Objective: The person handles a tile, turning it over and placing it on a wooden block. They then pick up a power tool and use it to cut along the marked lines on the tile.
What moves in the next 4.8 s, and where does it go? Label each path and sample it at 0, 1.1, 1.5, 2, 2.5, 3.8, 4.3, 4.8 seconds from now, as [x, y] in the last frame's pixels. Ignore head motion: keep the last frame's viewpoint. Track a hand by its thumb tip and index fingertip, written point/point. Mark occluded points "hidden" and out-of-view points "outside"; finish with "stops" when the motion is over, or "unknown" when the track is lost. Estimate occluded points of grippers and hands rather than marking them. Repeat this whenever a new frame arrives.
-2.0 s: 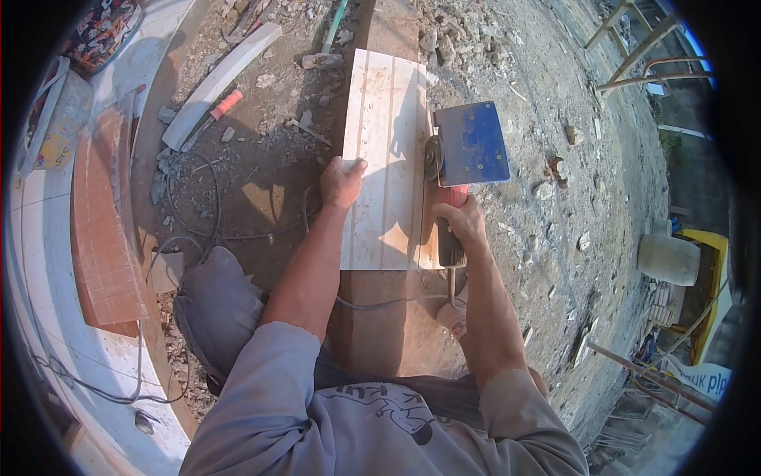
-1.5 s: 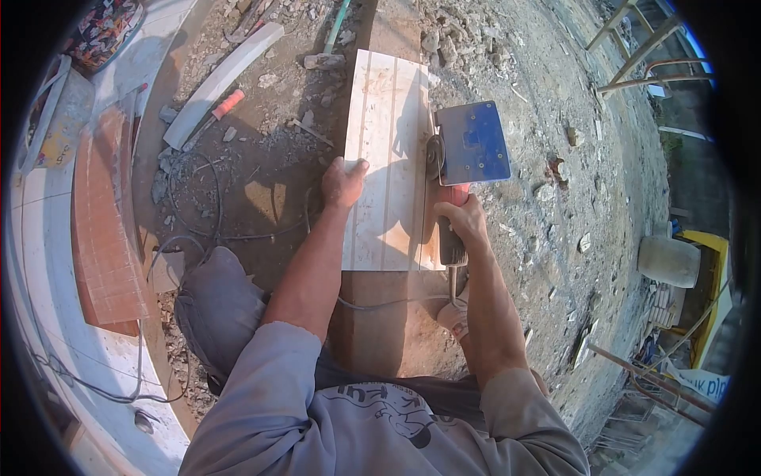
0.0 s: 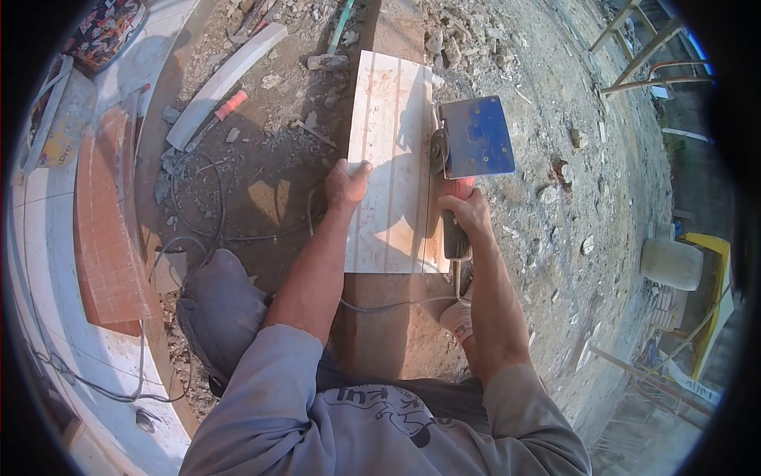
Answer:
angle grinder with blue guard: [459, 180] [458, 175] [458, 172] [458, 170] [458, 168] [458, 161] stops
right hand: [444, 202]/[463, 200] [444, 196]/[461, 195] [444, 194]/[461, 192] [444, 192]/[462, 190] [444, 189]/[462, 188] [444, 184]/[457, 183] [444, 181]/[459, 181] [443, 178]/[460, 179]

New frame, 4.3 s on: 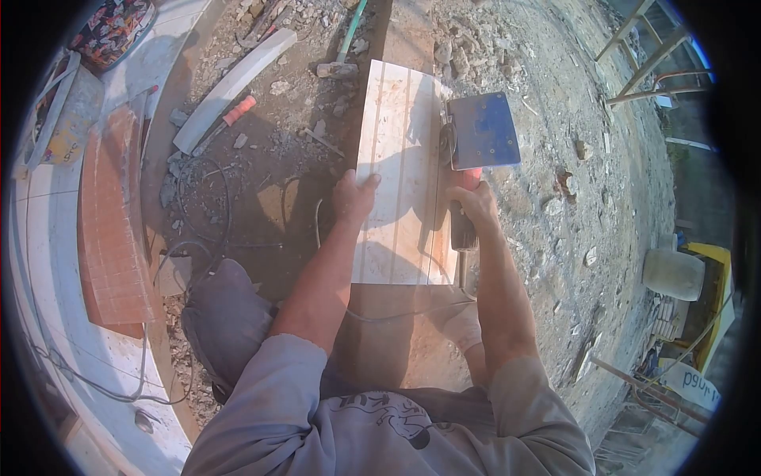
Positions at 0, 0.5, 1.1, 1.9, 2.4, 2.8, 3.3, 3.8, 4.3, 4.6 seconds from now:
angle grinder with blue guard: [466, 171] [466, 169] [467, 167] [466, 164] [464, 165] [465, 167] [466, 161] [465, 160] stops
right hand: [451, 193]/[466, 194] [451, 191]/[467, 191] [452, 188]/[465, 190] [453, 187]/[464, 191] [449, 185]/[466, 185] [448, 187]/[467, 186] [451, 182]/[468, 180] [450, 181]/[467, 180] stops

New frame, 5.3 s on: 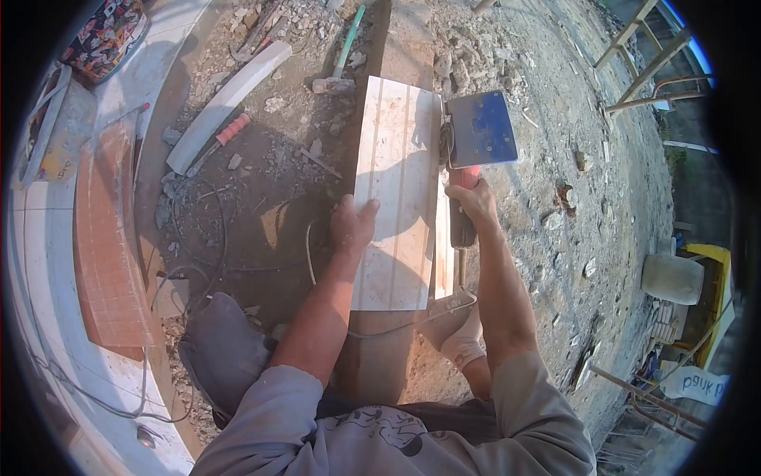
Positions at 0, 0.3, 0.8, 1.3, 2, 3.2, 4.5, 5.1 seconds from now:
angle grinder with blue guard: [465, 169] [466, 166] [466, 160] [465, 157] [465, 151] [466, 135] [468, 152] [468, 177]
right hand: [451, 191]/[469, 188] [451, 187]/[468, 185] [450, 182]/[468, 182] [451, 177]/[468, 178] [450, 170]/[466, 172] [454, 155]/[467, 157] [455, 174]/[469, 173] [455, 201]/[469, 197]

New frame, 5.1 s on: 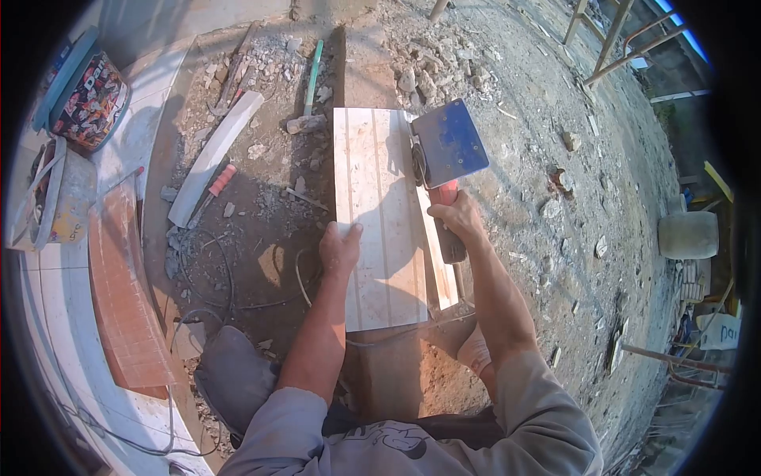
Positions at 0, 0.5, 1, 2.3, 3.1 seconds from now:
angle grinder with blue guard: [444, 184] [468, 234] [508, 277] [521, 301] [497, 314]
white tile with beige stripes: [379, 215] [375, 220] [389, 233] [401, 249] [439, 305]
left hand: [359, 227]/[345, 230] [360, 246]/[331, 246] [368, 313]/[334, 301] [384, 324]/[361, 313] [470, 378]/[451, 363]
right hand: [434, 210]/[450, 203] [454, 258]/[464, 249] [494, 291]/[498, 281] [510, 312]/[500, 304] [482, 325]/[466, 311]

